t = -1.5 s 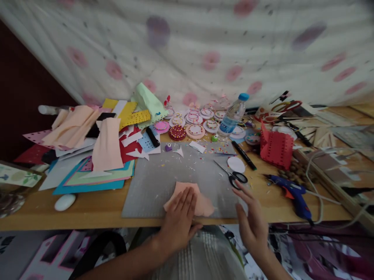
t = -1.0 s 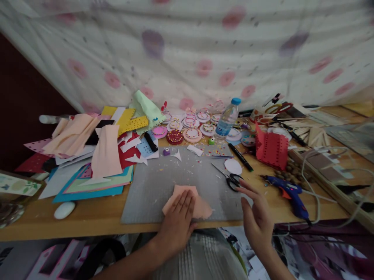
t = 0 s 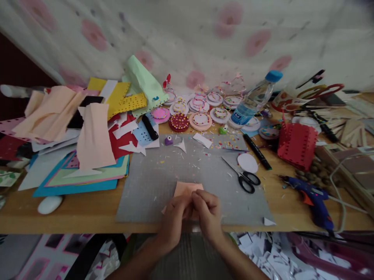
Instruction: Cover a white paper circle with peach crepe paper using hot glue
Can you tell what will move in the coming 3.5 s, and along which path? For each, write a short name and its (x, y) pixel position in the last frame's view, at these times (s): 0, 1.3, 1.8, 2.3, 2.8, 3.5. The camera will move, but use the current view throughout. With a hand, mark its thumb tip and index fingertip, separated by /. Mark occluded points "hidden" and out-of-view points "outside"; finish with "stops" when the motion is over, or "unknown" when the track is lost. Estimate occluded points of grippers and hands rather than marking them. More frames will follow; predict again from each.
peach crepe paper sheet: (188, 192) (190, 205) (192, 218) (198, 224) (203, 213) (203, 212)
white paper circle: hidden (187, 206) (189, 208) (191, 209) (198, 201) (198, 201)
left hand: (188, 195)/(180, 216) (139, 235)/(131, 269) (179, 236)/(183, 236) (168, 232)/(178, 234) (178, 224)/(185, 221) (184, 225)/(193, 211)
right hand: (194, 193)/(201, 213) (216, 239)/(208, 222) (213, 248)/(201, 242) (225, 238)/(213, 233) (229, 216)/(222, 210) (218, 219)/(209, 203)

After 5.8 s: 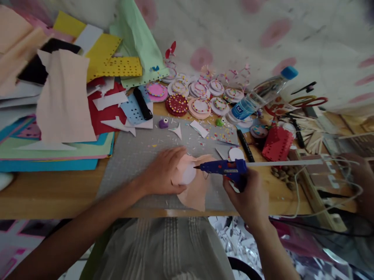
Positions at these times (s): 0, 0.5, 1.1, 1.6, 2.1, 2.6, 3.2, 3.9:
peach crepe paper sheet: (195, 181) (185, 180) (184, 178) (188, 178) (188, 178) (188, 178) (189, 178) (184, 171)
blue hot glue gun: (229, 170) (224, 169) (222, 166) (226, 170) (223, 173) (225, 175) (222, 178) (223, 164)
left hand: (185, 185)/(190, 151) (175, 166)/(173, 173) (173, 173)/(187, 158) stops
right hand: (225, 176)/(239, 170) (222, 177)/(231, 168) (226, 173)/(228, 161) (232, 178)/(234, 167) (228, 179)/(230, 173) (228, 182)/(232, 176) (226, 183)/(225, 176) (228, 171)/(230, 164)

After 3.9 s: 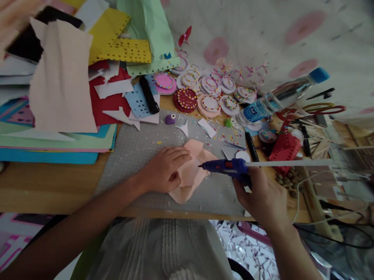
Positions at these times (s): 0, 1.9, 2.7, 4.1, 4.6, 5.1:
peach crepe paper sheet: (191, 173) (201, 189) (200, 186) (182, 186) (185, 189) (184, 190)
white paper circle: (189, 174) (198, 181) (201, 181) (184, 177) (186, 181) (187, 181)
blue hot glue gun: (232, 168) hidden (280, 190) stops
left hand: (177, 175)/(195, 160) (177, 186)/(195, 166) (187, 198)/(194, 179) (154, 162)/(146, 157) (169, 169)/(171, 156) (171, 167)/(172, 164)

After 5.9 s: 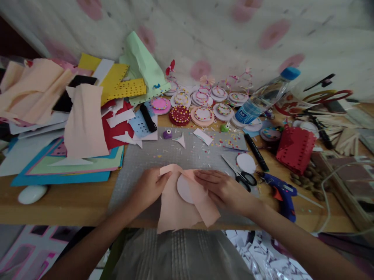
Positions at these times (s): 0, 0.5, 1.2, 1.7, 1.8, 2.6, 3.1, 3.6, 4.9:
peach crepe paper sheet: (185, 198) (190, 199) (196, 199) (198, 199) (198, 198) (197, 191) (194, 187) (194, 188) (192, 198)
left hand: (172, 173)/(167, 184) (182, 180)/(185, 185) (186, 192)/(193, 179) (212, 218)/(194, 181) (213, 218)/(194, 181) (213, 238)/(195, 181) (207, 224)/(197, 185) (196, 185)/(198, 180) (183, 193)/(195, 192)
right hand: (207, 189)/(193, 179) (208, 190)/(194, 179) (208, 192)/(193, 180) (209, 192)/(192, 179) (209, 190)/(192, 179) (214, 204)/(207, 205) (199, 183)/(197, 186) (198, 182)/(197, 177) (213, 176)/(210, 173)

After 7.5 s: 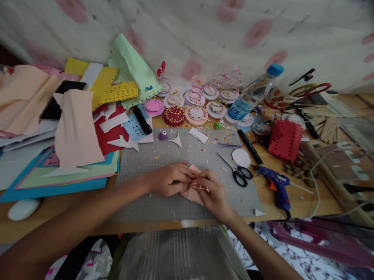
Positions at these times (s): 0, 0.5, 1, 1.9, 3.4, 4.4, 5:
peach crepe paper sheet: (195, 186) (194, 186) (196, 184) (197, 188) (200, 203) (191, 198) (197, 202)
left hand: (185, 185)/(193, 193) (188, 184)/(198, 176) (201, 200)/(206, 194) (198, 169)/(195, 179) (194, 188)/(190, 193) (183, 178)/(188, 176) (200, 190)/(197, 171)
right hand: (195, 184)/(191, 187) (193, 178)/(195, 178) (190, 171)/(191, 171) (213, 170)/(209, 180) (201, 172)/(207, 182) (196, 172)/(198, 178) (211, 163)/(210, 176)

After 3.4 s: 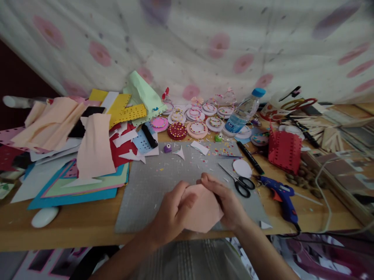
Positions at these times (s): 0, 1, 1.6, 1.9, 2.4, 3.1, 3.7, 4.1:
peach crepe paper sheet: (202, 208) (194, 205) (198, 205) (195, 200) (168, 187) (189, 201) (188, 204) (192, 198)
left hand: (195, 194)/(193, 200) (186, 186)/(191, 184) (201, 195)/(197, 178) (197, 194)/(193, 173) (161, 176)/(161, 169) (178, 185)/(182, 179) (169, 180)/(178, 174) (201, 224)/(187, 175)
right hand: (201, 179)/(208, 189) (198, 180)/(199, 186) (209, 171)/(209, 182) (208, 165)/(202, 177) (182, 206)/(188, 174) (202, 179)/(187, 171) (202, 180)/(198, 191) (199, 175)/(197, 180)

